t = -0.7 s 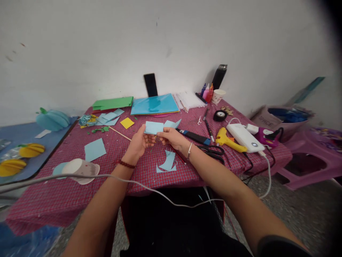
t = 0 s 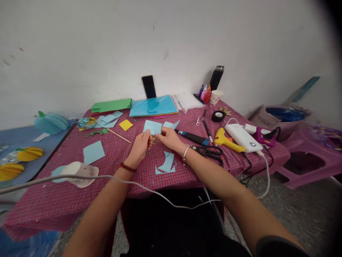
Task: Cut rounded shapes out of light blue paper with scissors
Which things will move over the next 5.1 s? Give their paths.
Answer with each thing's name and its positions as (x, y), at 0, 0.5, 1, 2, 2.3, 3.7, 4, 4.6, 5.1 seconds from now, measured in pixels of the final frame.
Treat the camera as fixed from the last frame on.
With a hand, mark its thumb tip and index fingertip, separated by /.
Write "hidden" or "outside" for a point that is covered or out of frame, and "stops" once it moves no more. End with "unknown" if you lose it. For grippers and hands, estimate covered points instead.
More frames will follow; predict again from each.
light blue paper stack: (153, 127) (153, 127) (153, 127) (153, 127) (153, 127) (151, 127) (150, 127) (137, 128) (131, 126)
black scissors: (207, 151) (207, 151) (207, 151) (207, 151) (207, 151) (207, 151) (207, 151) (207, 151) (198, 151)
left hand: (150, 129)/(152, 140) (150, 130)/(150, 142) (151, 130)/(151, 144) (154, 133)/(152, 138) (153, 133)/(152, 138) (152, 132)/(150, 136) (152, 132)/(150, 135) (144, 131)/(137, 129) (139, 129)/(134, 128)
right hand: (156, 135)/(157, 136) (154, 135)/(158, 135) (156, 128)/(156, 140) (154, 134)/(157, 141) (154, 135)/(157, 141) (155, 131)/(157, 137) (153, 136)/(157, 138) (174, 114)/(172, 116) (213, 158)/(204, 151)

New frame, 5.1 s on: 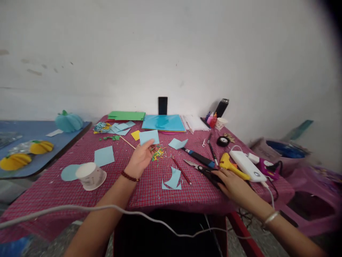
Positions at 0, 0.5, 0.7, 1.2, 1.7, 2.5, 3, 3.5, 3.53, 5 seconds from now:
light blue paper stack: (149, 137) (162, 148) (172, 154) (180, 154) (180, 154) (179, 156) (181, 154) (188, 157) (188, 156) (188, 154)
black scissors: (205, 171) (218, 170) (207, 176) (213, 180) (210, 179) (209, 180) (208, 179) (213, 176) (213, 176) (212, 174)
left hand: (155, 141)/(151, 139) (168, 152)/(163, 151) (178, 158)/(172, 156) (187, 157)/(182, 155) (189, 157)/(183, 155) (186, 158)/(182, 156) (189, 157)/(182, 153) (196, 158)/(189, 154) stops
right hand: (220, 181)/(211, 173) (215, 188)/(210, 165) (210, 202)/(197, 172) (213, 196)/(196, 176) (210, 193)/(194, 174) (210, 193)/(194, 177) (211, 193)/(196, 182) (217, 189)/(199, 174) (217, 189)/(199, 175) (217, 187)/(201, 180)

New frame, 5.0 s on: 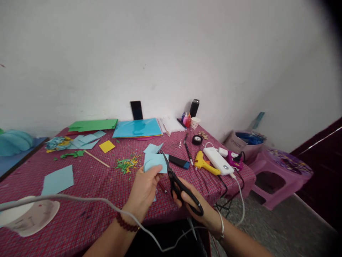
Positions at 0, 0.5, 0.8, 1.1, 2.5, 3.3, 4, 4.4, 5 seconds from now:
light blue paper stack: (155, 163) (156, 163) (159, 161) (158, 161) (156, 167) (157, 166) (152, 172) (143, 166) (162, 189)
black scissors: (176, 182) (176, 182) (179, 181) (179, 180) (177, 184) (178, 185) (176, 189) (179, 183) (189, 176)
left hand: (164, 165)/(158, 163) (164, 168)/(157, 168) (165, 165)/(158, 166) (166, 166)/(160, 166) (162, 175)/(156, 174) (164, 173)/(159, 173) (156, 180)/(153, 180) (144, 174)/(142, 174) (161, 201)/(159, 201)
right hand: (182, 195)/(170, 188) (183, 195)/(172, 187) (186, 193)/(175, 190) (187, 193)/(177, 193) (185, 197)/(169, 188) (185, 196)/(173, 194) (186, 200)/(169, 190) (188, 190)/(179, 177) (160, 195)/(161, 193)

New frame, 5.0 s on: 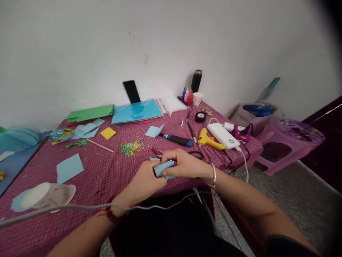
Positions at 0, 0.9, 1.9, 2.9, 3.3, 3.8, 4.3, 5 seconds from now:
light blue paper stack: (164, 168) (147, 161) (134, 159) (150, 163) (154, 163) stops
black scissors: (191, 154) (182, 159) (189, 155) (173, 177) (174, 177) (173, 173) stops
left hand: (164, 178)/(163, 179) (143, 160)/(140, 166) (130, 160)/(128, 166) (148, 161)/(143, 170) (153, 159)/(148, 169) (153, 156)/(148, 169) (153, 157)/(148, 165) (151, 156)/(147, 166)
right hand: (162, 174)/(164, 172) (193, 170)/(189, 165) (196, 163)/(189, 150) (183, 189)/(168, 180) (184, 193)/(166, 179) (186, 190)/(169, 180) (184, 189)/(170, 183) (181, 188)/(173, 186)

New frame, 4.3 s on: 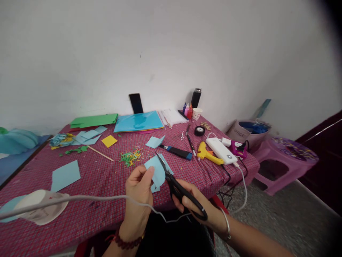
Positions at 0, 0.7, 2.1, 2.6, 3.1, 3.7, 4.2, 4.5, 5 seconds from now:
light blue paper stack: (157, 171) (155, 171) (153, 171) (148, 172) (152, 180) (155, 181) stops
left hand: (155, 167)/(150, 175) (153, 167)/(149, 177) (155, 166)/(146, 173) (151, 166)/(141, 172) (156, 173)/(146, 176) (160, 174)/(150, 176) stops
right hand: (185, 202)/(171, 196) (183, 201)/(173, 199) (185, 199)/(174, 195) (188, 194)/(178, 188) (185, 201)/(174, 198) (185, 198)/(171, 194) (184, 197)/(173, 193) (183, 197)/(174, 193) (184, 198)/(178, 198)

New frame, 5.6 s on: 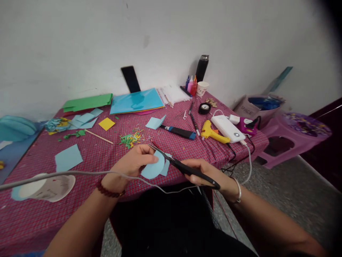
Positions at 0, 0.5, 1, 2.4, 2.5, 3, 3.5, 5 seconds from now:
light blue paper stack: (154, 165) (155, 166) (156, 164) (128, 144) (132, 138) (137, 134) (137, 135) (146, 125)
black scissors: (181, 166) (186, 166) (188, 165) (194, 146) stops
left hand: (160, 160)/(153, 160) (162, 162)/(158, 163) (164, 159)/(160, 162) (126, 141)/(127, 143) (127, 142)/(131, 141) (130, 138)/(131, 138) (135, 135)/(135, 136) (105, 113)/(102, 116)
right hand: (189, 180)/(182, 179) (192, 179)/(178, 166) (192, 177)/(178, 166) (128, 146)/(133, 145) (132, 140)/(136, 140) (136, 136)/(137, 135) (136, 129)/(137, 136) (144, 123)/(146, 124)

